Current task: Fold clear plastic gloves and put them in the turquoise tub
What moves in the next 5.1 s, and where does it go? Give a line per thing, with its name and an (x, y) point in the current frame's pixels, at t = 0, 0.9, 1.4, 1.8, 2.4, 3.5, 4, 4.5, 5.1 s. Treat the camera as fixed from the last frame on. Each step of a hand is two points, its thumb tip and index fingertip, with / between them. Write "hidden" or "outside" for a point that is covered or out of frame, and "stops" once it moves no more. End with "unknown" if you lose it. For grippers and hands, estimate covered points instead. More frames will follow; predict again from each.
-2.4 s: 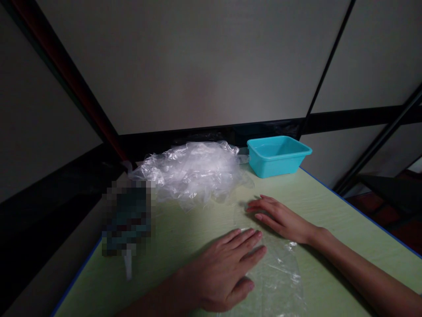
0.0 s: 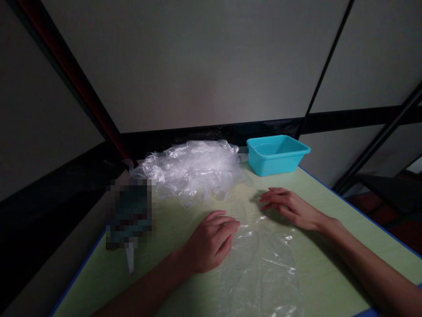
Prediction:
left hand: (231, 235)/(242, 231) (228, 233)/(239, 232) (259, 307)/(278, 296) (263, 309)/(276, 298) outside (225, 210)/(226, 207) (217, 207)/(217, 205) (216, 206)/(216, 206) (233, 222)/(235, 225)
right hand: (274, 207)/(261, 210) (267, 192)/(265, 199) (266, 188)/(268, 198) (263, 190)/(261, 202) (246, 185)/(246, 197) (248, 184)/(246, 195) (248, 183)/(247, 194) (262, 173)/(263, 178) (280, 201)/(294, 226)

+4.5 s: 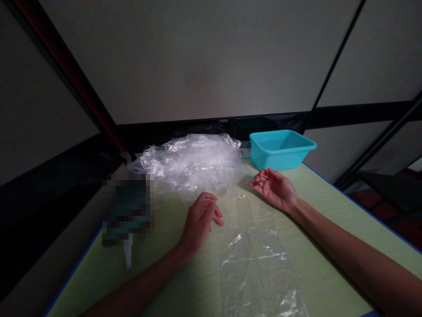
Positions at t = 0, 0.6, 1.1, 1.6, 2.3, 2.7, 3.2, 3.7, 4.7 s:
clear plastic glove: (257, 260) (257, 260) (257, 260) (257, 260) (257, 260) (258, 259) (259, 258) (260, 242) (254, 235)
left hand: (217, 203)/(217, 202) (235, 219)/(237, 222) (246, 231)/(247, 236) (247, 231)/(248, 238) (225, 239)/(247, 245) (228, 246)/(249, 249) (220, 290)/(251, 259) unknown
right hand: (265, 169)/(266, 175) (286, 199)/(299, 225) (290, 226)/(301, 242) (287, 235)/(297, 246) outside unknown

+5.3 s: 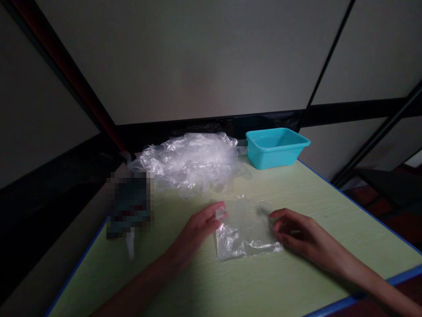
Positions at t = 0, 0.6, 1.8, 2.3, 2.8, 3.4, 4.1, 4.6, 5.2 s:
clear plastic glove: (247, 231) (247, 229) (240, 224) (231, 238) (225, 245) (227, 240) stops
left hand: (222, 220)/(223, 203) (235, 259)/(245, 222) (229, 269)/(241, 238) (217, 233)/(213, 242) (207, 212)/(204, 216) (220, 188)/(222, 185) (198, 209)/(203, 203) (245, 266)/(234, 211) (201, 217)/(208, 212)
right hand: (277, 234)/(270, 222) (281, 294)/(263, 239) (274, 242)/(263, 241) (255, 207)/(253, 210) (244, 216)/(251, 210) (258, 241)/(248, 221) (245, 250)/(234, 201) (236, 255)/(231, 208) (253, 240)/(244, 233)

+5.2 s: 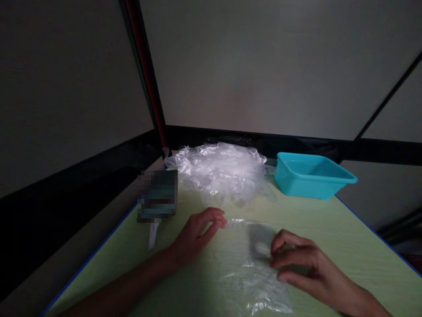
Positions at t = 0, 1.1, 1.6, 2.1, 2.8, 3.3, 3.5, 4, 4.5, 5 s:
clear plastic glove: (248, 264) (248, 264) (248, 264) (248, 264) (247, 264) (247, 254) (248, 241) (245, 236) stops
left hand: (222, 229)/(228, 226) (227, 232)/(229, 237) (228, 233)/(230, 239) (227, 232)/(230, 237) (225, 232)/(230, 236) (224, 234)/(229, 233) (223, 232)/(230, 229) (224, 234)/(227, 216) (219, 248)/(226, 219) (217, 252)/(228, 224)
right hand: (275, 276)/(264, 264) (296, 310)/outside (302, 302)/(293, 314) (304, 306)/outside (286, 278)/(277, 283) (285, 265)/(278, 267) (279, 246)/(282, 255) (271, 235)/(271, 226) stops

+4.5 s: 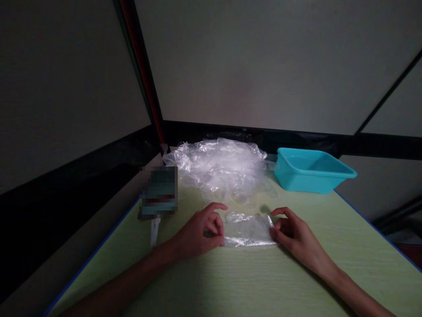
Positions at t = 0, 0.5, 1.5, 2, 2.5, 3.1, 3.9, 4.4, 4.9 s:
clear plastic glove: (248, 230) (248, 231) (249, 232) (246, 232) (246, 232) (246, 232) (249, 240) (247, 231) (247, 231)
left hand: (221, 241)/(228, 213) (219, 245)/(230, 219) (218, 248)/(236, 227) (218, 248)/(237, 227) (232, 262)/(244, 225) (242, 288)/(246, 233) (230, 245)/(249, 225) (254, 289)/(263, 254) (247, 285)/(267, 252)
right hand: (271, 229)/(271, 218) (271, 229)/(271, 218) (274, 228)/(276, 224) (256, 262)/(251, 219) (255, 261)/(252, 219) (256, 263)/(251, 220) (288, 247)/(273, 246) (289, 251)/(291, 263) (289, 250)/(299, 264)

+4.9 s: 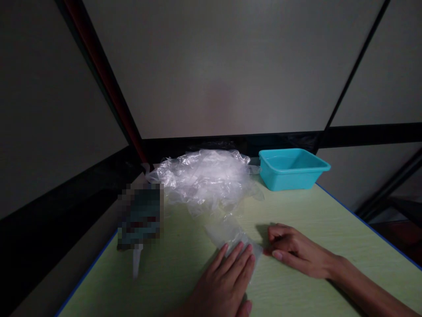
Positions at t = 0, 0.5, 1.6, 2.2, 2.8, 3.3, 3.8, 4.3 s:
clear plastic glove: (233, 242) (233, 242) (233, 242) (233, 242) (233, 251) (234, 247) (232, 247) (236, 254)
left hand: (242, 301)/(258, 261) (243, 304)/(260, 265) (228, 263)/(234, 233) (219, 248)/(218, 221) (216, 245)/(220, 219) (231, 276)/(236, 241) (237, 281)/(237, 252) (239, 290)/(240, 269)
right hand: (275, 255)/(288, 267) (277, 255)/(267, 258) (272, 256)/(276, 268) (271, 249)/(260, 250) (264, 266)/(262, 274) (263, 270)/(269, 282) (262, 272)/(265, 283) (264, 270)/(255, 272)

